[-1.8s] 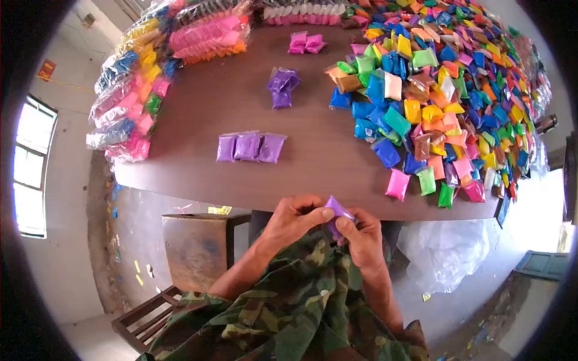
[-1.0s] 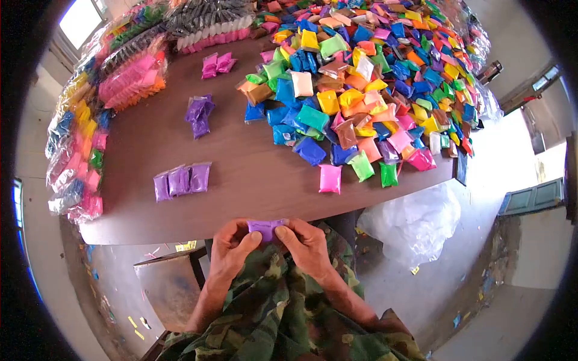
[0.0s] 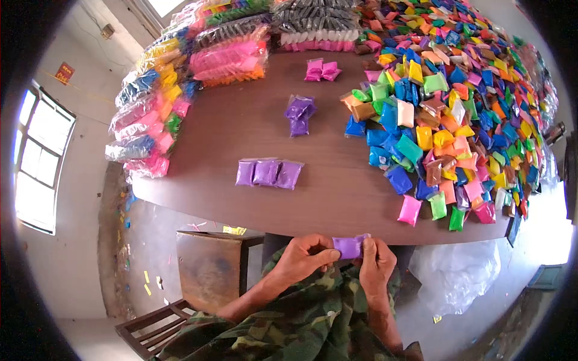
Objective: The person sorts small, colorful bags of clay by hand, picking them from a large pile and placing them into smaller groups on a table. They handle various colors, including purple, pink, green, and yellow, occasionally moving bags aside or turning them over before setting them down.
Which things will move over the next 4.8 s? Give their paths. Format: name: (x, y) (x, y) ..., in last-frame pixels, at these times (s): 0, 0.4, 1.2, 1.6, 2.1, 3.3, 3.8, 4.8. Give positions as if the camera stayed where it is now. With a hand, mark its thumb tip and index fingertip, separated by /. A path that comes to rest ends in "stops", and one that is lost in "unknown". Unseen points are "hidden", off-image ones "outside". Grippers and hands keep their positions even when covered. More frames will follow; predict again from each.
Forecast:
light purple clay bag: (349, 246) (347, 246) (287, 168) (286, 168) (289, 169) stops
teal clay bag: (409, 149) (409, 149) (409, 149) (409, 149) (409, 149) (409, 149) (409, 149) (419, 135)
left hand: (337, 254)/(333, 253) (335, 251)/(330, 253) (279, 186)/(282, 178) (282, 188)/(286, 176) (286, 195)/(289, 178) (319, 237)/(315, 223) (319, 234)/(317, 222) (419, 139)/(421, 127)
right hand: (368, 239)/(362, 244) (367, 237)/(365, 238) (372, 230)/(373, 228) (372, 230)/(373, 227) (373, 231)/(373, 228) (411, 238)/(412, 233) (438, 217)/(441, 212) (439, 216)/(443, 212)

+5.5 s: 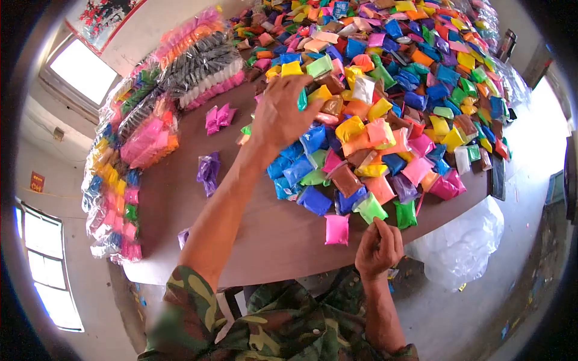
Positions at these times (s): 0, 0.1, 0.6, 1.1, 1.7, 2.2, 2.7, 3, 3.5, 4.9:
teal clay bag: (303, 99) (287, 105) stops
dark purple clay bag: (404, 188) (404, 188) (404, 188) (404, 188) (404, 188) (411, 184) (316, 195) (271, 217) (216, 176) (219, 175)
left hand: (318, 98)/(309, 77) (339, 138)/(333, 113) (347, 146)/(354, 133) (324, 105)/(324, 95) (352, 173)/(348, 164) (400, 188)/(405, 177) (306, 201)/(308, 208) (257, 220)/(259, 228) (213, 189)/(207, 179) (339, 236)/(340, 216)

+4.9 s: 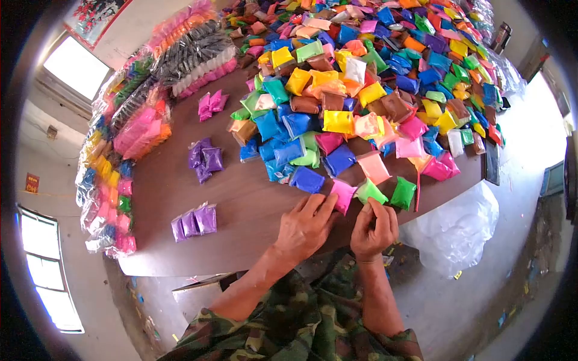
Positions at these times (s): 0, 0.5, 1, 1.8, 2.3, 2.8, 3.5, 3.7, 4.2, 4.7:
left hand: (334, 217)/(334, 196) (334, 225)/(344, 202) (338, 225)/(345, 202) (334, 225)/(334, 194) (334, 222)/(331, 195) (336, 220)/(332, 198) (335, 221)/(331, 202) (334, 220)/(331, 202) (334, 221)/(331, 201) (332, 220)/(330, 197)
right hand: (368, 204)/(372, 197) (368, 206)/(372, 199) (369, 206)/(374, 201) (367, 206)/(368, 200) (365, 211)/(363, 206) (374, 239)/(372, 235) (385, 302)/(382, 295) (379, 305)/(378, 296) (361, 248)/(360, 242) (438, 148)/(437, 146)

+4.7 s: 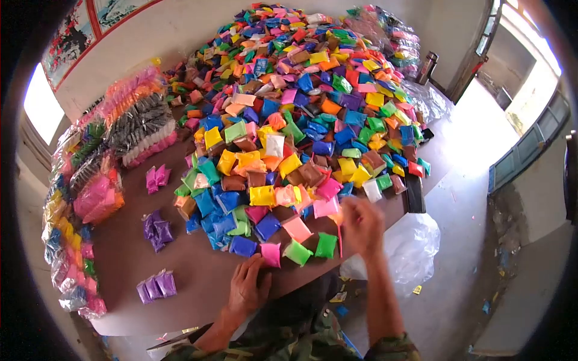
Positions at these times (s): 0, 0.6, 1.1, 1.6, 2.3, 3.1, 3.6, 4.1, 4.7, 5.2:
light purple clay bag: hidden hidden (364, 109) (364, 115) (365, 123) (359, 122) (278, 275) (238, 294) (241, 281) (241, 281)
light purple clay bag: (352, 103) (352, 103) (352, 103) (352, 105) (352, 107) (352, 100) (251, 249) (203, 289) (220, 311) (228, 315)
left hand: (268, 276)/(262, 259) (267, 273)/(260, 256) (266, 269)/(260, 256) (269, 273)/(263, 257) (264, 273)/(262, 262) (262, 267)/(261, 259) (245, 275)/(235, 261) (210, 291)/(210, 286) (231, 314)/(230, 309) (234, 321)/(238, 316)
right hand: (346, 208)/(345, 205) (354, 137)/(354, 125) (370, 113)/(371, 109) (359, 107)/(361, 103) (364, 108)/(366, 102) (357, 108)/(361, 108) (263, 259)/(261, 246) (228, 284)/(226, 272) (227, 310)/(218, 301) (236, 309)/(228, 301)

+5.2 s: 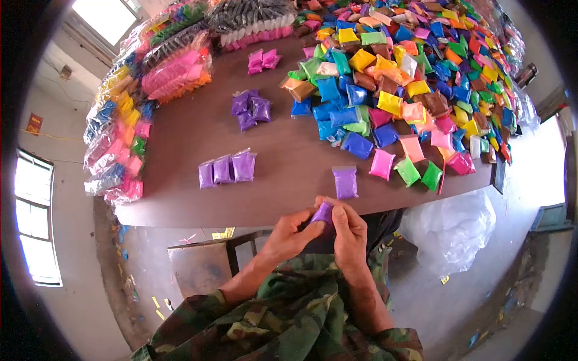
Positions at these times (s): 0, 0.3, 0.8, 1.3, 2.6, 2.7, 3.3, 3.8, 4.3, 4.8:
light purple clay bag: (322, 216) (324, 212) (298, 200) (305, 204) (300, 203) (298, 202) (300, 192) (294, 191) (291, 187) (299, 188)
left hand: (321, 226)/(324, 222) (319, 222)/(322, 215) (303, 214)/(298, 207) (305, 216)/(306, 212) (293, 215)/(297, 222) (290, 214)/(297, 219) (260, 195)/(251, 183) (251, 182)/(241, 160) (277, 209)/(277, 187) (299, 214)/(299, 194)
right hand: (336, 209)/(324, 200) (322, 212)/(318, 200) (300, 193)/(295, 196) (315, 182)/(299, 192) (309, 186)/(301, 186) (308, 185)/(302, 186) (301, 197)/(305, 191) (294, 196)/(300, 187) (292, 195)/(302, 173) (336, 204)/(339, 193)

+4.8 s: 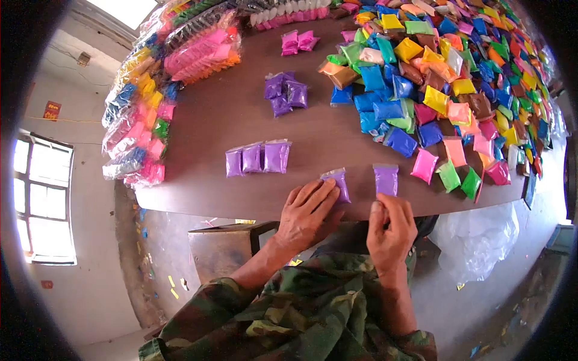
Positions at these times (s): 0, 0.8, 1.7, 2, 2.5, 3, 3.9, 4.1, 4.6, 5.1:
light purple clay bag: (386, 180) (389, 177) (393, 178) (391, 179) (390, 182) (391, 180) (384, 186) (384, 186) (382, 184) (300, 157)
light purple clay bag: (337, 185) (326, 176) (326, 176) (326, 176) (326, 176) (326, 176) (320, 173) (308, 157) (300, 153) hidden
left hand: (334, 212)/(336, 191) (362, 206)/(383, 189) (372, 194)/(392, 174) (369, 184)/(388, 162) (366, 197)/(386, 175) (374, 209)/(390, 183) (326, 203)/(333, 188) (313, 187)/(319, 170) (311, 188)/(318, 171) (312, 215)/(314, 199)
right hand: (376, 206)/(381, 195) (392, 198)/(399, 181) (397, 194)/(402, 182) (398, 192)/(403, 180) (395, 196)/(401, 184) (394, 205)/(399, 191) (392, 205)/(394, 197) (393, 205)/(395, 198) (390, 204)/(392, 196) (314, 176)/(312, 165)

